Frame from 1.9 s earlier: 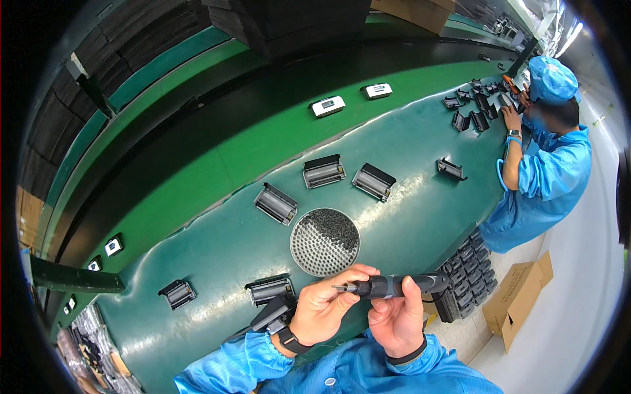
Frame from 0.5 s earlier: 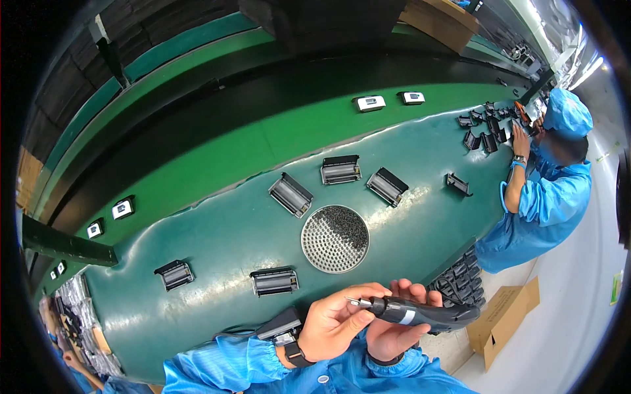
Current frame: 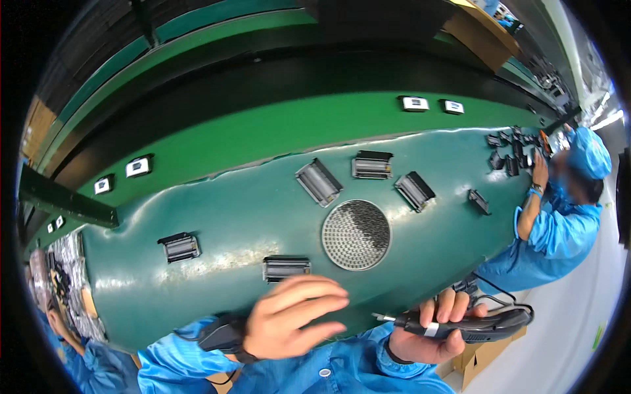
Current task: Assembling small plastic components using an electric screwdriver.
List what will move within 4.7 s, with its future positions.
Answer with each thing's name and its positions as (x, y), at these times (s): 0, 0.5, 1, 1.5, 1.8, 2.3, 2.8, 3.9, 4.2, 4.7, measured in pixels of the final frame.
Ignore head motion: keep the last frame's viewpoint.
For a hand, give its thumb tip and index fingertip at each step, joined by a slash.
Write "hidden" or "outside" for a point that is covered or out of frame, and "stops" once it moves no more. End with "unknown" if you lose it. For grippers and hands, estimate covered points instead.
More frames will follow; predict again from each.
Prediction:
black electric screwdriver: (458, 325) (424, 300) (407, 278) (436, 312) (432, 308) (431, 322) (383, 315) (357, 310) (339, 308) (344, 313)
black and white plastic housing: (286, 268) (291, 283) (296, 285) (294, 284) (292, 283) (292, 284) (299, 288) (304, 285) (299, 284) (304, 285)
left hand: (331, 323)/(340, 294) (294, 301)/(299, 288) (298, 302)/(300, 294) (298, 303)/(302, 287) (295, 305)/(300, 288) (293, 306)/(298, 287) (297, 302)/(301, 295) (302, 304)/(297, 299) (298, 299)/(293, 296) (300, 304)/(299, 297)
right hand: (460, 334)/(488, 301) (469, 322)/(431, 280) (463, 298)/(435, 235) (487, 337)/(490, 295) (469, 353)/(481, 280) (482, 345)/(466, 314) (400, 341)/(401, 311) (357, 339)/(373, 310) (331, 354)/(346, 319) (361, 343)/(373, 309)

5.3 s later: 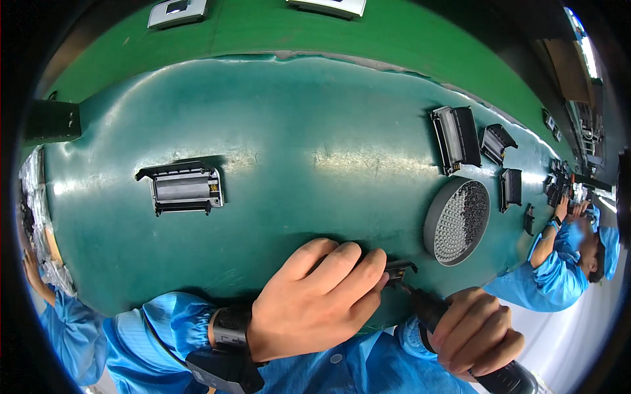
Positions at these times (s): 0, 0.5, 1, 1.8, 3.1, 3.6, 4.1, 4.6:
black electric screwdriver: (465, 344) (467, 346) (462, 340) (457, 337) (468, 331) (469, 334) (476, 347) (466, 374)
left hand: (367, 291)/(367, 282) (365, 292)/(368, 284) (369, 291)/(371, 284) (359, 289)/(364, 281) (363, 292)/(371, 280) (364, 292)/(371, 280) (366, 289)/(372, 278) (350, 300)/(383, 274)
right hand: (477, 377)/(479, 365) outside/(484, 373) (468, 382)/(475, 376) (465, 372)/(460, 363) outside/(481, 358) (491, 380)/(475, 368) (487, 355)/(468, 357) outside/(473, 385)

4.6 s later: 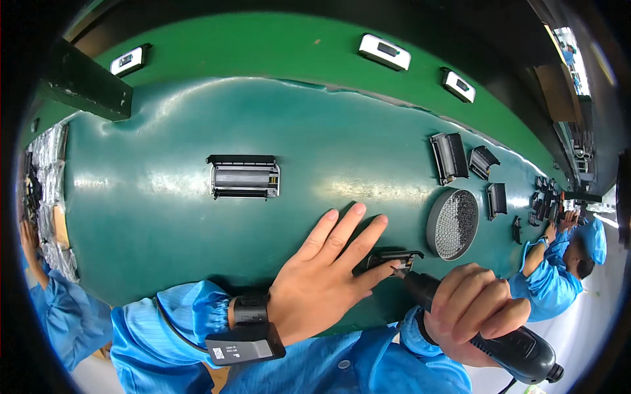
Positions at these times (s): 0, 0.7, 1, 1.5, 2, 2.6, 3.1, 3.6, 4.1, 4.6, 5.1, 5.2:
black electric screwdriver: (478, 325) (454, 305) (453, 306) (444, 303) (463, 305) (473, 323) (449, 323) (447, 323) (440, 327) (438, 322) (489, 316) (499, 309)
left hand: (366, 292)/(395, 265) (372, 286)/(374, 278) (374, 284)/(377, 275) (372, 283)/(387, 262) (372, 281)/(386, 266) (366, 288)/(387, 248) (367, 284)/(391, 251) (369, 283)/(392, 249) (372, 280)/(392, 248) (390, 263)/(383, 250) (366, 282)/(390, 251) (358, 276)/(383, 255)
right hand: (522, 359)/(486, 331) (523, 350)/(471, 314) (523, 338)/(468, 316) (494, 341)/(454, 329) (510, 323)/(470, 309) (527, 353)/(492, 333) (498, 359)/(461, 344) (500, 357)/(457, 338) (458, 368)/(443, 343) (439, 361)/(446, 354) (530, 329)/(505, 305) (539, 327)/(534, 298)

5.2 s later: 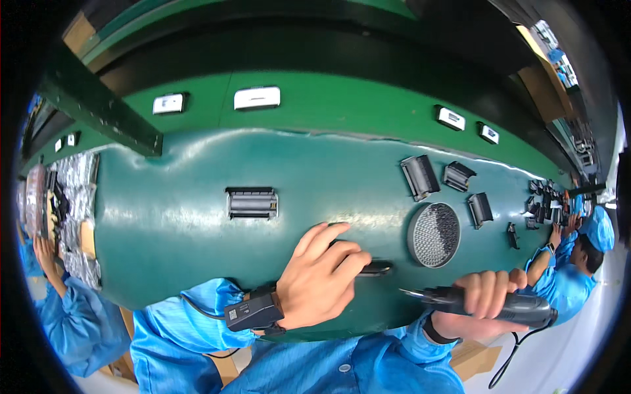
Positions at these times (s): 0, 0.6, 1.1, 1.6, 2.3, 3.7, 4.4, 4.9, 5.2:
black electric screwdriver: (483, 304) (466, 292) (462, 285) (480, 304) (513, 269) (502, 253) (488, 285) (481, 283) (477, 287)
black and white plastic housing: (367, 268) (386, 306) (384, 122) (458, 126) stops
black and white plastic housing: (257, 98) (257, 98) (257, 98) (287, 93) (385, 261) (387, 263) stops
left hand: (349, 283)/(366, 262) (341, 301)/(333, 319) (350, 116)/(353, 97) (288, 92)/(264, 85) (371, 279)/(388, 264) stops
right hand: (531, 319)/(517, 289) (496, 283)/(487, 283) (492, 297)/(477, 276) (508, 308)/(495, 292) (518, 278)/(510, 252) (504, 261)/(502, 234) (486, 302)/(497, 281) (467, 297)/(481, 280) (450, 301)/(472, 280)

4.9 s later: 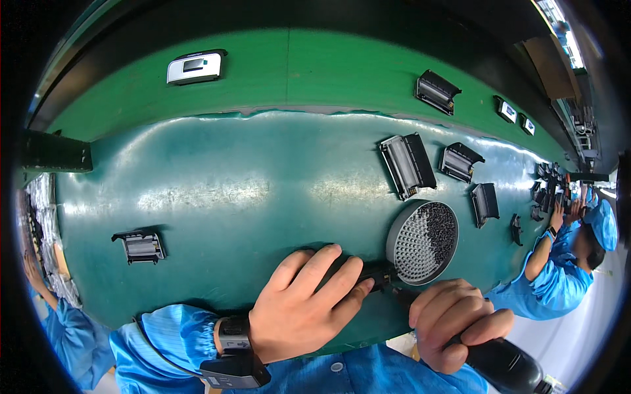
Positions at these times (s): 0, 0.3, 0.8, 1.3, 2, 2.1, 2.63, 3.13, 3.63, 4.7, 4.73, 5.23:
black electric screwdriver: (473, 341) (467, 343) (499, 303) (501, 305) (473, 337) (468, 338) (462, 340) (486, 338) (507, 283) (498, 348) (488, 357) (419, 365)
black and white plastic housing: (367, 277) (363, 276) (364, 276) (358, 278) (354, 281) stops
left hand: (344, 304)/(365, 285) (343, 302)/(365, 284) (343, 302)/(362, 284) (338, 300)/(357, 288) (334, 302)/(349, 286) (335, 302)/(349, 287) (337, 302)/(350, 287) (336, 298)/(347, 286) (337, 298)/(345, 291) (329, 305)/(341, 270) (330, 305)/(343, 271) (326, 310)/(343, 274)
right hand: (450, 361)/(474, 331) (428, 358)/(463, 330) (512, 319)/(526, 287) (481, 314)/(504, 287) (476, 364)/(499, 333) (461, 364)/(488, 332) (442, 364)/(472, 330) (483, 355)/(507, 325) (509, 279)/(522, 261) (517, 347)/(531, 323) (508, 377)/(526, 349) (404, 393)/(437, 359)

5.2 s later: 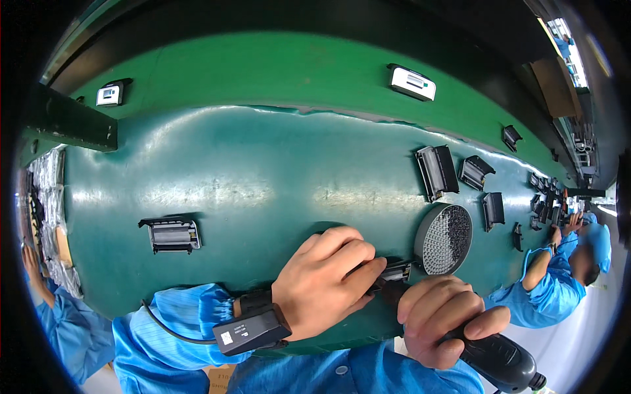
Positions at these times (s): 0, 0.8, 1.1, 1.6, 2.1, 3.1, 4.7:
black electric screwdriver: (461, 333) (487, 329) (522, 267) (519, 259) (463, 329) (437, 347) (538, 246)
black and white plastic housing: (386, 273) (383, 273) (379, 275) (380, 277) (386, 276) (390, 275) (376, 66)
left hand: (358, 301)/(381, 265) (359, 297)/(378, 267) (356, 298)/(373, 266) (354, 300)/(372, 264) (356, 301)/(379, 265) (364, 288)/(381, 261) (366, 57)/(369, 22)
right hand: (452, 358)/(474, 327) (475, 349)/(510, 312) (534, 259)/(537, 245) (525, 250)/(531, 237) (465, 376)/(494, 342) (397, 376)/(438, 343) (551, 234)/(552, 229)

